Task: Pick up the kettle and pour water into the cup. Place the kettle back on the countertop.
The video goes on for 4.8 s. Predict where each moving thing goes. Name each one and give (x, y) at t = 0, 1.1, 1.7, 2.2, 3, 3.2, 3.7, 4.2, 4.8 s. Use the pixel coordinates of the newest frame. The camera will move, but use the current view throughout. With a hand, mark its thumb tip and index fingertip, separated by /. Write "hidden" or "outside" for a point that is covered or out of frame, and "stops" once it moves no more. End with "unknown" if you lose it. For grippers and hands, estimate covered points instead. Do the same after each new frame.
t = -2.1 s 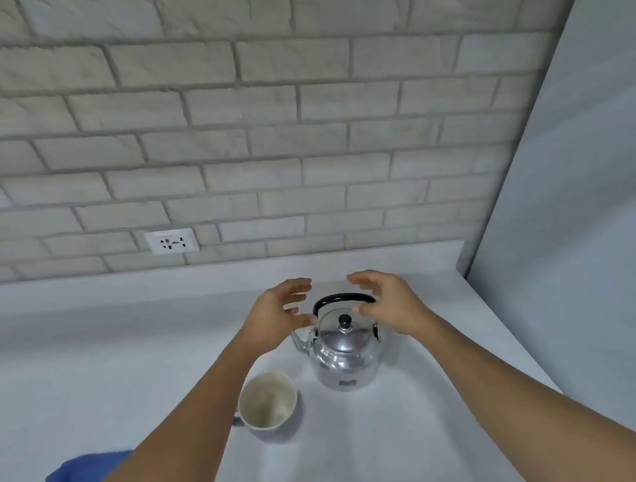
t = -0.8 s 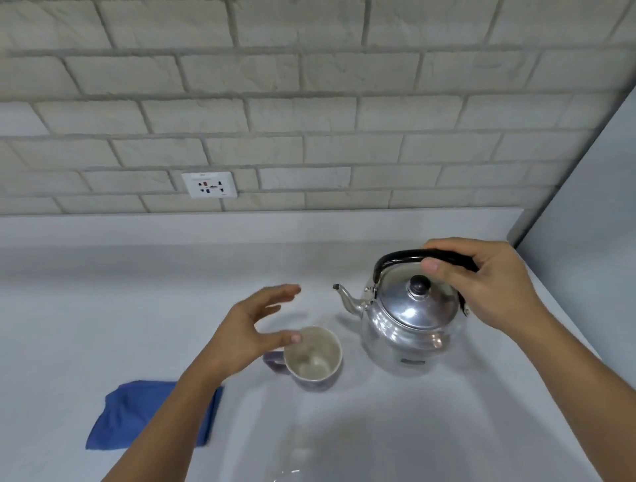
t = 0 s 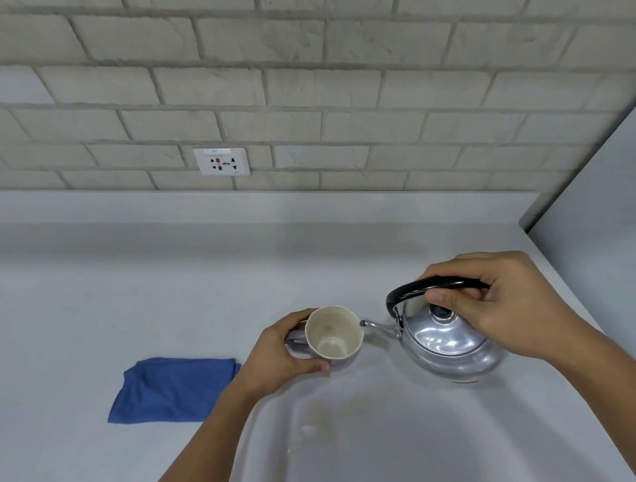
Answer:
silver kettle with black handle: (449, 338) (449, 338) (452, 333) (453, 336) (455, 341) (455, 341) (454, 321) (432, 294) (413, 290)
left hand: (331, 368)/(321, 312) (331, 366)/(321, 311) (331, 366)/(321, 311) (330, 366)/(322, 312) (329, 367)/(321, 313) (328, 371)/(321, 309) (413, 300)/(404, 255) (417, 250)/(422, 239) (403, 253)/(404, 244)
right hand: (428, 295)/(420, 289) (390, 292)/(390, 293) (388, 288)/(386, 289) (388, 291)/(388, 291) (402, 293)/(399, 293) (426, 293)/(424, 292) (461, 273)/(469, 271) (452, 243)/(455, 239) (437, 244)/(433, 239)

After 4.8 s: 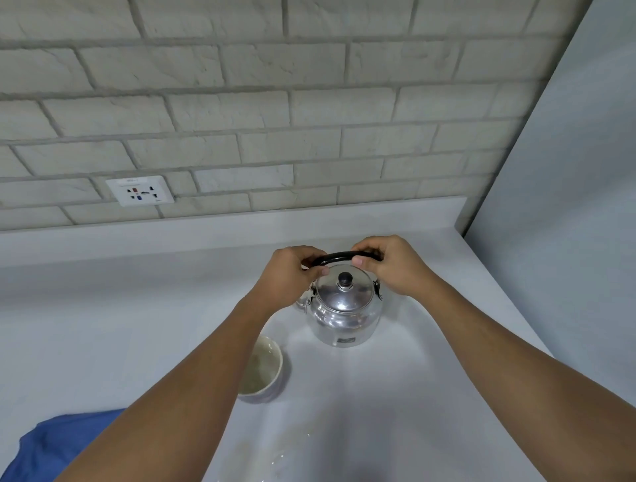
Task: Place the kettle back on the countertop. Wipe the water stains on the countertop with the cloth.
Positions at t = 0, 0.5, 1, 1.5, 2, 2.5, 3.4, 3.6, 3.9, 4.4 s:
blue cloth: (60, 443) (60, 443) (60, 443) (86, 457) (76, 459) outside outside outside (353, 465) outside
left hand: (325, 271)/(327, 262) (310, 276)/(312, 250) (165, 352)/(170, 334) (66, 445)/(91, 408) (46, 457)/(59, 442) outside (206, 467)/(219, 439) (155, 468)/(164, 426) (152, 471)/(157, 423) (150, 480)/(154, 423)
right hand: (355, 260)/(349, 256) (345, 257)/(343, 245) (185, 323)/(175, 317) (126, 429)/(145, 395) (120, 440)/(137, 430) (155, 454)/(149, 445) (341, 461)/(348, 429) outside/(337, 449) (362, 460)/(388, 412) outside/(283, 444)

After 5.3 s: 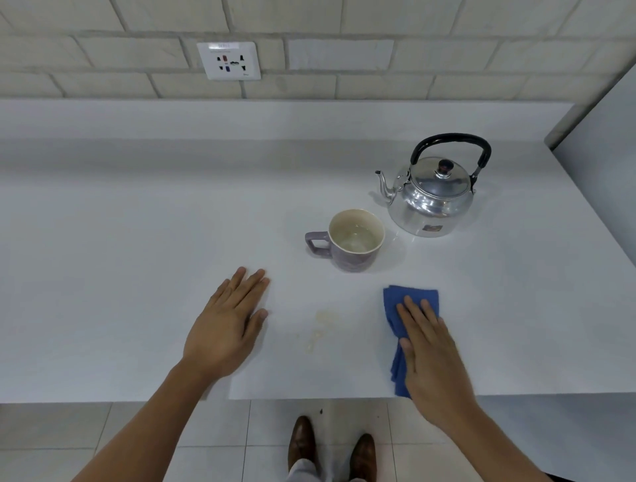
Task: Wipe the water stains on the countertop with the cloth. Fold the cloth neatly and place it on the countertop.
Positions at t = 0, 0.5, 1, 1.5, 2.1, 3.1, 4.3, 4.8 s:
blue cloth: (407, 330) (304, 347) (278, 324) (335, 321) (429, 298) (377, 319) (363, 341) (241, 289)
left hand: (261, 307)/(263, 277) (251, 308)/(261, 280) (235, 307)/(253, 280) (260, 317)/(257, 275) (262, 317)/(258, 275) (265, 316)/(260, 276) (323, 309)/(325, 306) (191, 278)/(194, 272)
right hand: (406, 339)/(404, 305) (317, 375)/(291, 337) (279, 342)/(270, 303) (329, 327)/(325, 293) (426, 305)/(422, 275) (372, 330)/(367, 297) (402, 342)/(407, 345) (283, 280)/(279, 264)

